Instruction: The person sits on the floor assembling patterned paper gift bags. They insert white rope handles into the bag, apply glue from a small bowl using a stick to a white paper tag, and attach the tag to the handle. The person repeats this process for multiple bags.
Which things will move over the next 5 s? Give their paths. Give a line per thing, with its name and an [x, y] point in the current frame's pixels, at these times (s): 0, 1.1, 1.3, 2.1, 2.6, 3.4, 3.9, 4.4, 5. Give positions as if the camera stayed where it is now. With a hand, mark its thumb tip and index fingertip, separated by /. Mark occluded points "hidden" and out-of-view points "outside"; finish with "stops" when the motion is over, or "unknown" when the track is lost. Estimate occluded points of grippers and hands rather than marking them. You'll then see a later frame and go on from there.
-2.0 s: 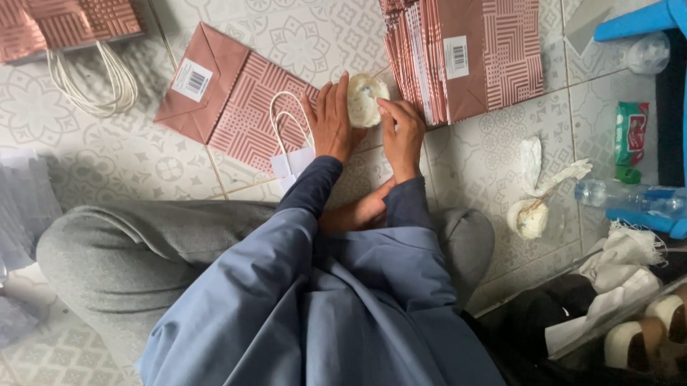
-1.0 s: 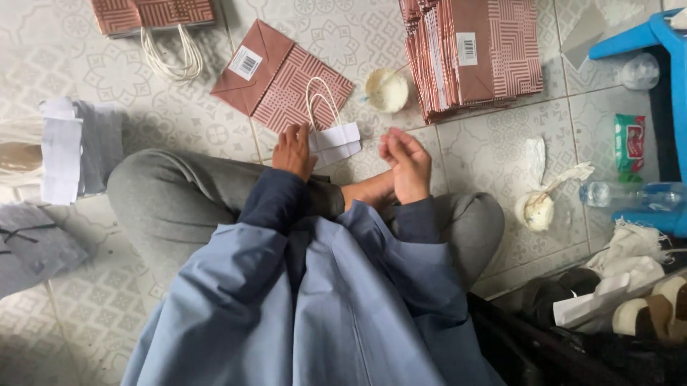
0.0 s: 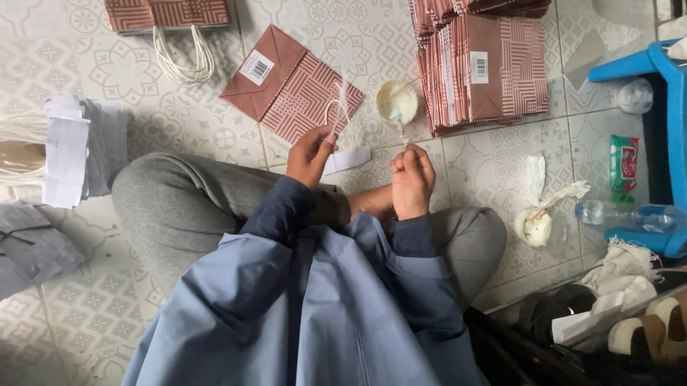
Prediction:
small glue stick with blue tip: [401, 130] [351, 148] [348, 149] [333, 156] [330, 155] stops
white rope handle with paper tag: [342, 113] [338, 146] [332, 148] stops
left hand: [332, 138]/[332, 129] [326, 158]/[323, 151] [317, 153]/[314, 144] [308, 152]/[308, 139] [308, 153]/[305, 137] [304, 153]/[309, 134] stops
right hand: [408, 153]/[407, 146] [369, 161]/[369, 155] [365, 165]/[365, 160] [344, 168]/[341, 161] [340, 171]/[337, 167] [346, 165]/[343, 157] stops

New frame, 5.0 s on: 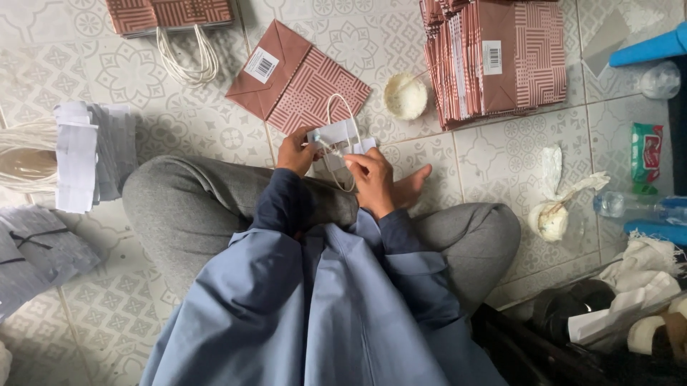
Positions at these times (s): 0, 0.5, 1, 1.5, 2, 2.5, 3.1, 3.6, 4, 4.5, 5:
small glue stick with blue tip: [332, 150] [391, 140] [427, 101] [404, 98] [409, 99] [420, 92] [379, 154] [437, 133] [379, 144] [367, 146] [369, 155]
white rope handle with paper tag: [335, 140] [328, 132] [355, 28] [359, 39] stops
white rope handle with paper tag: [349, 143] [349, 143] [349, 143] [349, 143] [349, 143] [349, 143] [349, 143] [361, 151] [336, 149] [352, 152] [356, 150]
left hand: [311, 147]/[316, 128] [300, 141]/[303, 119] [341, 56]/[339, 43] [396, 117]/[377, 61] [396, 112]/[376, 68] [379, 127]/[376, 87] [331, 164]/[328, 148] [345, 134]/[345, 136] [289, 114]/[301, 116] [342, 167]/[343, 133] [344, 168]/[347, 135]
right hand: [349, 161]/[346, 157] [408, 150]/[402, 139] [444, 114]/[438, 112] [410, 109]/[409, 107] [417, 104]/[415, 103] [437, 109]/[436, 104] [397, 167]/[395, 161] [452, 155]/[450, 152] [398, 157]/[397, 151] [386, 158]/[384, 151] [385, 162]/[383, 158]

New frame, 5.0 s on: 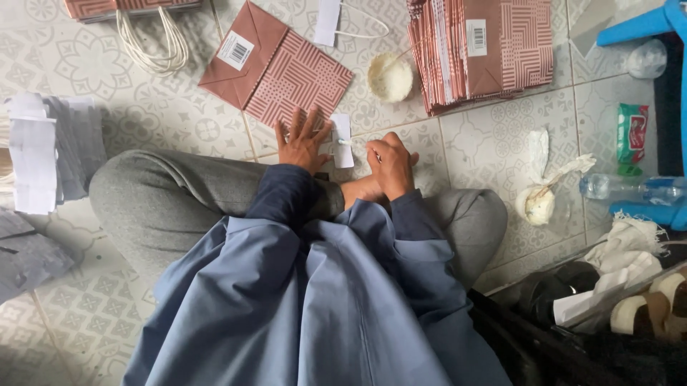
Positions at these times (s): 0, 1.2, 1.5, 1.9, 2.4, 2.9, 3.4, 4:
small glue stick with blue tip: [353, 144] [354, 138] [350, 126] [357, 143] [356, 160] [360, 166] [359, 159] [358, 160]
right hand: [370, 150]/[368, 146] [370, 152]/[367, 147] [367, 142]/[364, 137] [375, 152]/[371, 146] [377, 168]/[370, 165] [382, 171]/[378, 169] [378, 162]/[375, 159] [375, 168]/[372, 173]

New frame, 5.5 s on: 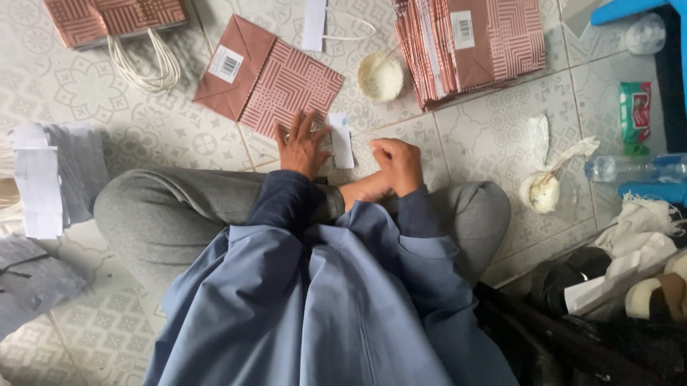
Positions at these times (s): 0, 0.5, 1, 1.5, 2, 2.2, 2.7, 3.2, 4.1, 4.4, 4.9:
small glue stick with blue tip: [353, 135] [388, 92] hidden hidden hidden hidden hidden hidden hidden hidden hidden
white rope handle with paper tag: [337, 140] [336, 156] [359, 153] [378, 159] [375, 157] [388, 149] [389, 123] [334, 120] [321, 126] stops
left hand: [327, 155]/[329, 129] [320, 140]/[318, 138] [342, 140]/[338, 139] [357, 153]/[351, 148] [358, 153]/[351, 149] [355, 143]/[345, 130] [315, 127]/[306, 102] [300, 118]/[299, 97] [311, 121]/[310, 104] stops
right hand: [375, 149]/[369, 145] [400, 92]/[400, 90] [382, 138]/[383, 124] [363, 145]/[361, 128] [359, 146]/[359, 138] [371, 133]/[369, 132] [402, 128]/[397, 118] [353, 119]/[349, 112] [341, 125]/[337, 122] stops

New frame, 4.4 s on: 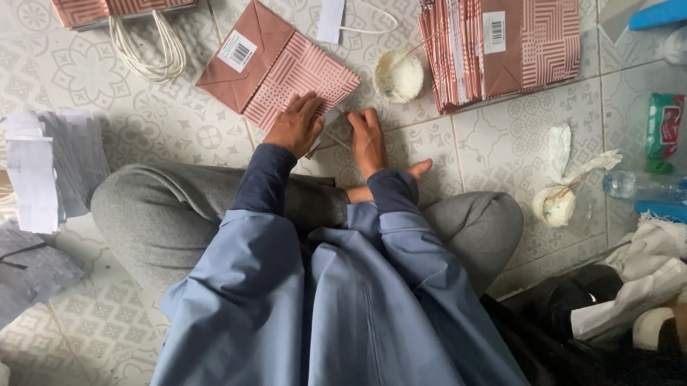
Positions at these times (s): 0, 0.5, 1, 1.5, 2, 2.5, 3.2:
white rope handle with paper tag: [334, 125] [336, 126] [337, 126] [338, 127] [340, 128] [341, 128] [351, 124]
left hand: [322, 120]/[322, 100] [323, 122]/[323, 99] [324, 121]/[323, 98] [324, 121]/[323, 99] [324, 128]/[323, 101] [328, 112]/[322, 108] [350, 113]/[356, 80]

